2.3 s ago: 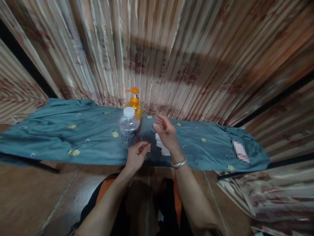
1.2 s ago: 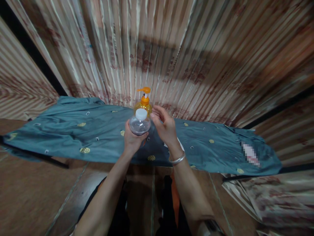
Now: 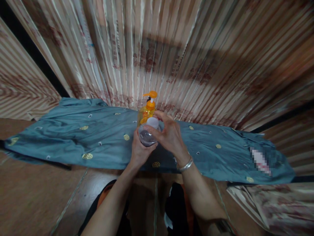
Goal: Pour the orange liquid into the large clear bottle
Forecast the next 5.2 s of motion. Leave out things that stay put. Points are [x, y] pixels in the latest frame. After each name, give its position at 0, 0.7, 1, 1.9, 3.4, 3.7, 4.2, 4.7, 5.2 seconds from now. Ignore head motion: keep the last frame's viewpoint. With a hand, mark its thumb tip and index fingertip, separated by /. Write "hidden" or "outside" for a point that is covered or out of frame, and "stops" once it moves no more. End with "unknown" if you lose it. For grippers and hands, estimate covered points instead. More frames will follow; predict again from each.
white bottle cap: [153, 123] [152, 123] [152, 122] [152, 123] [153, 122] [154, 122] [194, 134] [210, 156] [210, 157]
right hand: [142, 124]/[148, 116] [143, 127]/[145, 118] [142, 125]/[149, 116] [144, 124]/[149, 111] [141, 125]/[154, 103] [142, 123]/[154, 102] [189, 135]/[194, 126] [206, 157]/[209, 151] [176, 131]/[178, 125]

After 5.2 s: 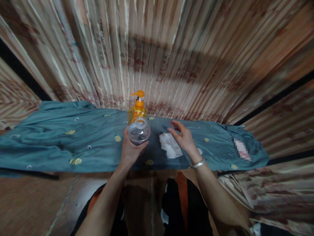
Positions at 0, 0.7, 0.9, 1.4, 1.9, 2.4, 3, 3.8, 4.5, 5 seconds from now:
orange soap bottle: [137, 113] [134, 115] [143, 118] [168, 128] [172, 138] [167, 139] stops
orange pump dispenser top: [140, 98] [138, 101] [150, 101] [184, 103] [186, 113] [181, 119] [181, 119] [180, 121] [181, 121] [183, 121]
left hand: [146, 141]/[131, 127] [147, 141]/[132, 127] [147, 141]/[131, 126] [153, 149]/[132, 129] [169, 158]/[159, 134] [169, 152]/[159, 137] stops
right hand: [167, 129]/[169, 123] [131, 113]/[135, 108] unknown

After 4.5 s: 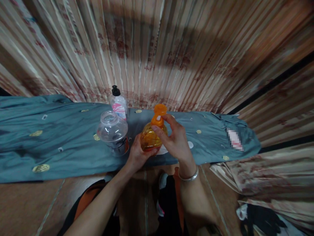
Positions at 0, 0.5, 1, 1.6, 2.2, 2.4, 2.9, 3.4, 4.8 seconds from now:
orange pump dispenser top: [159, 116] [161, 115] [161, 116] [161, 117] [162, 117] [161, 116] [162, 117] [163, 117] [203, 112]
right hand: [150, 126]/[154, 120] [148, 126]/[154, 117] [148, 125]/[154, 116] [147, 125]/[157, 114] [148, 125]/[157, 119] [150, 127]/[154, 117] [151, 127]/[154, 118] [152, 127]/[156, 118] [182, 120]/[187, 110]

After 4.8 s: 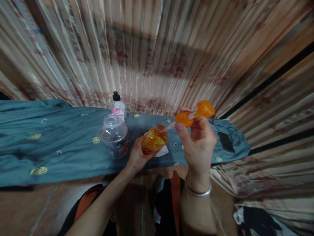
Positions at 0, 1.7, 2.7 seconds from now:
orange soap bottle: [154, 140] [152, 142] [148, 142]
orange pump dispenser top: [193, 115] [179, 133] [179, 136]
left hand: [156, 152]/[147, 138] [155, 153]/[145, 139] [152, 154]/[141, 141]
right hand: [176, 122]/[181, 113] [177, 136]/[174, 136] [153, 165]/[151, 145]

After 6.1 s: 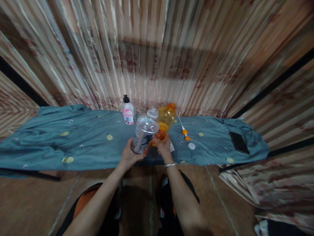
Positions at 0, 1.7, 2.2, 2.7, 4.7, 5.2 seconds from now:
large clear plastic bottle: [145, 133] [154, 124] [149, 122] [152, 133] hidden hidden
orange soap bottle: [165, 120] [185, 112] [180, 108] [182, 108] [166, 127] [165, 127]
left hand: [141, 142]/[138, 137] [139, 134]/[143, 133] [134, 131]/[141, 132] [139, 137]/[147, 137] unknown
right hand: [150, 136]/[157, 132] [159, 126]/[164, 123] [155, 125]/[162, 121] [157, 124]/[163, 119] [159, 139]/[166, 133] [159, 139]/[166, 132]

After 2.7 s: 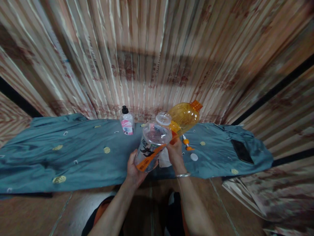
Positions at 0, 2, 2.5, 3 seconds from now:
large clear plastic bottle: [153, 144] hidden hidden [133, 146]
orange soap bottle: [184, 119] [166, 136] stops
right hand: [158, 136]/[163, 130] [160, 149]/[167, 143] stops

